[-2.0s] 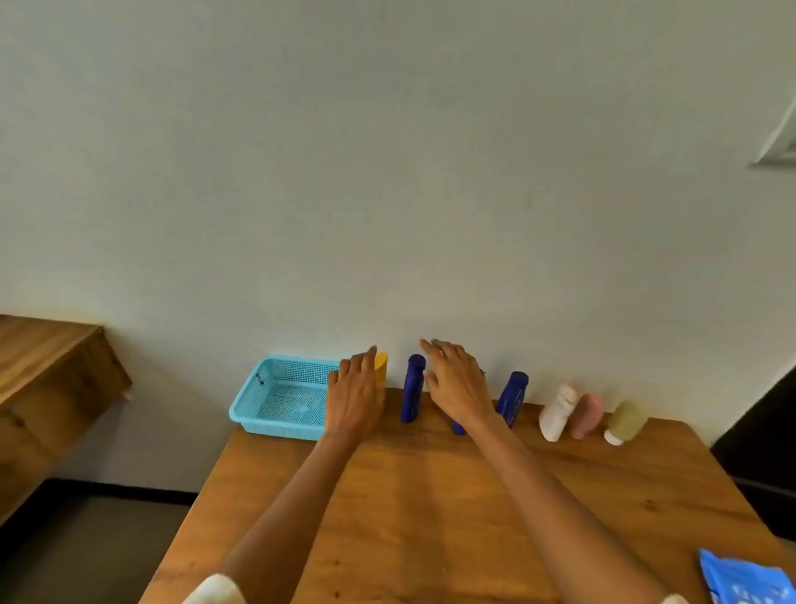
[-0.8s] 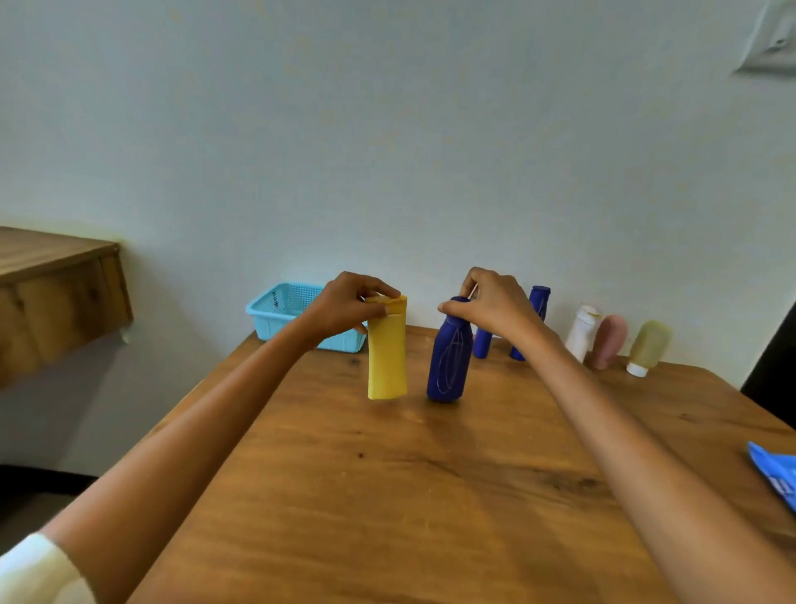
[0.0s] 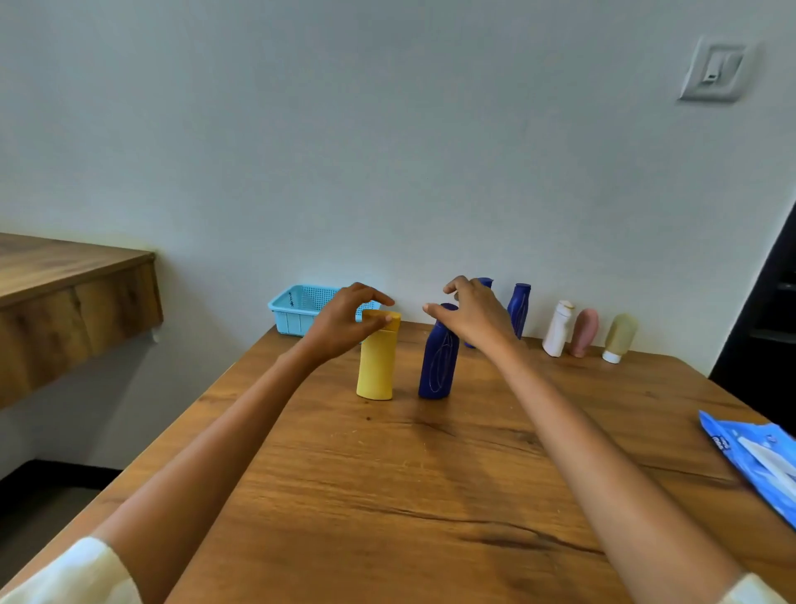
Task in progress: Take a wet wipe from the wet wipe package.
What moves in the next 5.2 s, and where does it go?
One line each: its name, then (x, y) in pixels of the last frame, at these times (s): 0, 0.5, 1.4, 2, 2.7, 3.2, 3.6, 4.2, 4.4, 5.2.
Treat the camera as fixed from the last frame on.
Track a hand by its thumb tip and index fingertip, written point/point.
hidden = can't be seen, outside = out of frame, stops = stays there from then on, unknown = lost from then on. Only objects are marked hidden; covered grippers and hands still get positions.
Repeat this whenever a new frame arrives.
blue wet wipe package: (765, 465) (765, 465) (714, 466) (719, 465) (721, 474) (719, 472) (720, 473) (720, 475) (724, 474) (733, 480)
left hand: (390, 316)/(392, 303) (625, 379)/(622, 341) (743, 474)/(691, 412) (768, 486)/(687, 402) (772, 493)/(697, 410) (759, 477)/(695, 399) (727, 466)/(671, 392) (724, 465)/(666, 389) (724, 465)/(670, 390) (746, 449)/(717, 382)
right hand: (425, 301)/(447, 285) (639, 368)/(640, 354) (714, 452)/(758, 465) (715, 445)/(746, 432) (720, 452)/(742, 460) (704, 440)/(735, 445) (722, 452)/(723, 452) (736, 460)/(731, 464) (757, 425)/(748, 431) (741, 436)/(753, 445)

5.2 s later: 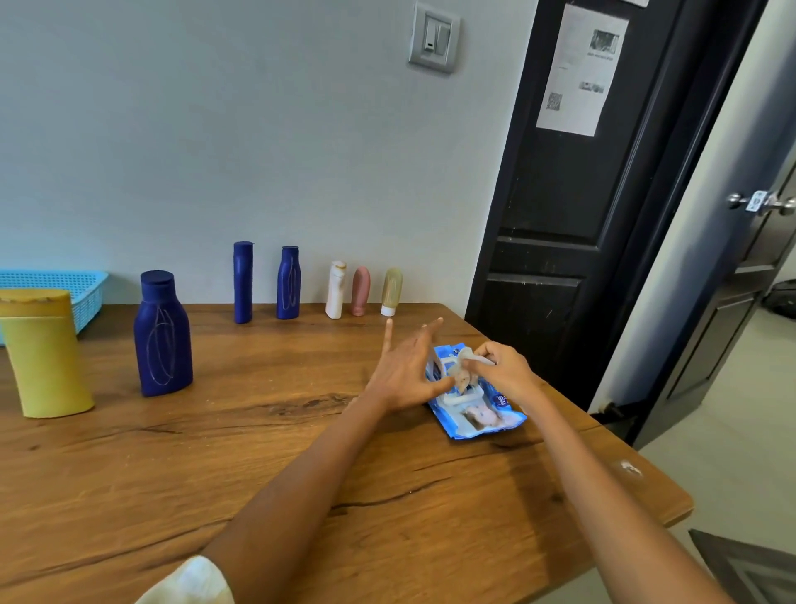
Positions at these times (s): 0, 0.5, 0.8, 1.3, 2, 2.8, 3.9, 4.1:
white wet wipe: (464, 369) (467, 363) (453, 340) (432, 311) (413, 373) (406, 379) (416, 394) (416, 393)
left hand: (457, 369)/(440, 317) (465, 345)/(456, 338) (441, 313)/(442, 319) (418, 296)/(418, 296) (437, 349)/(436, 338) (427, 352)/(429, 335) (439, 368)/(436, 376) (442, 363)/(429, 368)
right hand: (461, 359)/(469, 364) (460, 373)/(470, 357) (458, 380)/(463, 366) (462, 366)/(465, 374) (456, 367)/(463, 367) (455, 366)/(457, 377) (466, 379)/(457, 376) (461, 378)/(467, 380)

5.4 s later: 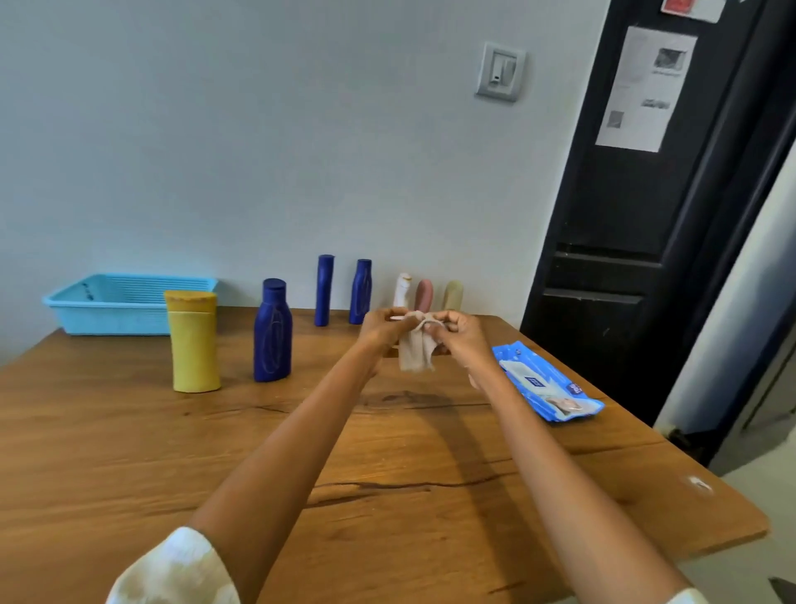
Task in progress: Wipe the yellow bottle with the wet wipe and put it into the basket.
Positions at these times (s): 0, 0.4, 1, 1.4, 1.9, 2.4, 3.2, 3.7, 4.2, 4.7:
yellow bottle: (194, 342) (194, 342) (194, 342) (189, 335) (235, 264) (293, 264) (258, 233) (263, 237) (261, 228) (245, 230)
white wet wipe: (417, 342) (348, 331) (270, 298) (265, 269) (294, 196) (290, 209) (261, 219) (259, 222) (275, 209) (238, 201)
left hand: (420, 315)/(415, 317) (349, 314)/(346, 312) (206, 298)/(151, 280) (213, 300)/(159, 297) (208, 212)/(235, 214) (275, 216)/(298, 224) (236, 179)/(270, 185) (239, 184)/(273, 189) (235, 175)/(263, 181) (213, 177)/(237, 182)
right hand: (428, 328)/(424, 319) (359, 316)/(352, 319) (274, 283)/(274, 280) (266, 253)/(269, 248) (301, 180)/(303, 173) (295, 205)/(290, 193) (261, 222)/(255, 210) (268, 227)/(266, 207) (283, 210)/(276, 196) (249, 203)/(236, 189)

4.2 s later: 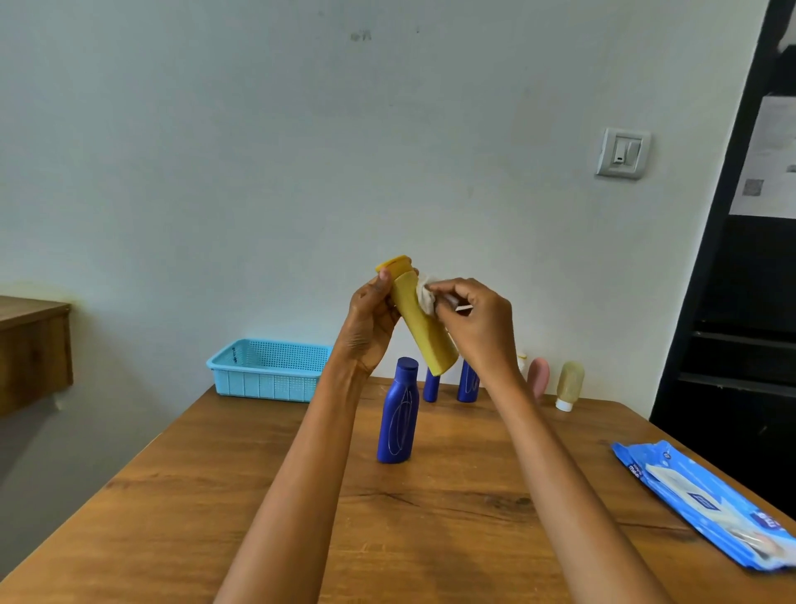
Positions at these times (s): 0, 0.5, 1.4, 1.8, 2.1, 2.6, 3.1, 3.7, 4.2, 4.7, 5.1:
yellow bottle: (419, 316) (400, 316) (393, 313) (389, 308) (389, 308) (395, 307) (391, 314) (400, 316) (392, 309) (424, 300) (434, 305)
white wet wipe: (427, 296) (397, 290) (413, 306) (401, 300) (417, 323) (402, 322) (406, 348) (399, 276) (435, 329) (459, 335) (487, 324)
left hand: (406, 270)/(415, 270) (378, 268)/(394, 271) (371, 269)/(389, 265) (369, 266)/(387, 261) (368, 263)/(384, 265) (378, 266)/(393, 276) (375, 272)/(387, 282) (383, 277)/(403, 275) (364, 273)/(380, 263) (403, 271)/(399, 252) (414, 274)/(412, 259)
right hand: (434, 297)/(428, 284) (406, 291)/(396, 279) (411, 307)/(410, 289) (411, 309)/(402, 296) (424, 330)/(418, 314) (406, 341)/(400, 326) (411, 366)/(402, 350) (405, 276)/(396, 266) (431, 313)/(421, 324) (458, 315)/(453, 327) (488, 305)/(482, 306)

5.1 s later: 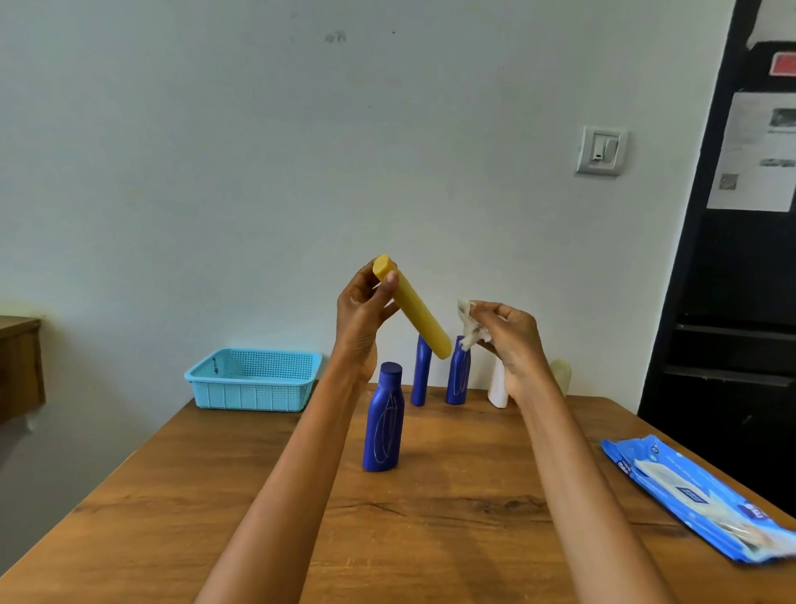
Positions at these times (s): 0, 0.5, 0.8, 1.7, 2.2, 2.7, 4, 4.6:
yellow bottle: (414, 308) (418, 322) (432, 335) (413, 325) (387, 309) (392, 313) (416, 335) (429, 323)
white wet wipe: (470, 325) (421, 312) (427, 305) (425, 321) (403, 324) (404, 328) (402, 279) (452, 295)
left hand: (393, 277)/(391, 261) (395, 280)/(405, 277) (413, 286)/(427, 285) (387, 283)/(402, 282) (357, 271)/(372, 271) (364, 272)/(376, 271) (395, 288)/(409, 288) (398, 276)/(407, 280)
right hand: (470, 307)/(464, 307) (435, 308)/(418, 297) (432, 309)/(423, 283) (420, 305)/(417, 295) (405, 324)/(400, 305) (407, 323)/(400, 305) (404, 279)/(403, 268) (436, 300)/(442, 276)

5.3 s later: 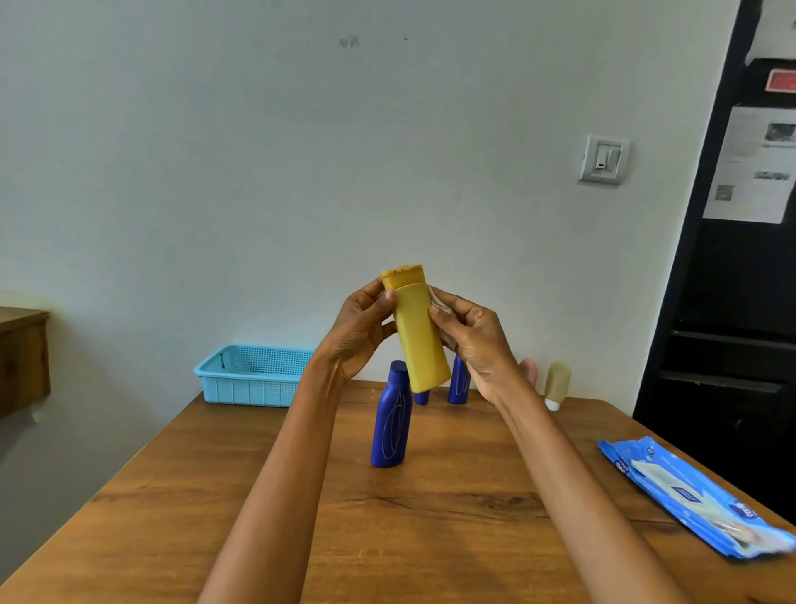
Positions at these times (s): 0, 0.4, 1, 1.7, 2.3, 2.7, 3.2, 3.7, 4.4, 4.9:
yellow bottle: (418, 329) (421, 326) (424, 326) (397, 309) (403, 316) (394, 307) (404, 315) (401, 323) (389, 322) (385, 318)
white wet wipe: (438, 301) (437, 291) (418, 273) (406, 312) (418, 332) (403, 315) (400, 293) (410, 311) (415, 315) (409, 342)
left hand: (404, 289)/(410, 274) (429, 289)/(416, 262) (414, 285)/(422, 273) (379, 272)/(394, 266) (383, 278)/(397, 271) (375, 269)/(391, 265) (388, 269)/(402, 271) (390, 283)/(395, 282) (378, 284)/(374, 287) (374, 278)/(363, 285)
right hand: (433, 307)/(429, 288) (435, 291)/(432, 281) (427, 280)/(424, 255) (413, 310)/(405, 294) (420, 326)/(413, 320) (406, 319)/(394, 309) (411, 296)/(399, 279) (418, 309)/(406, 293) (419, 331)/(410, 310) (406, 363)/(399, 354)

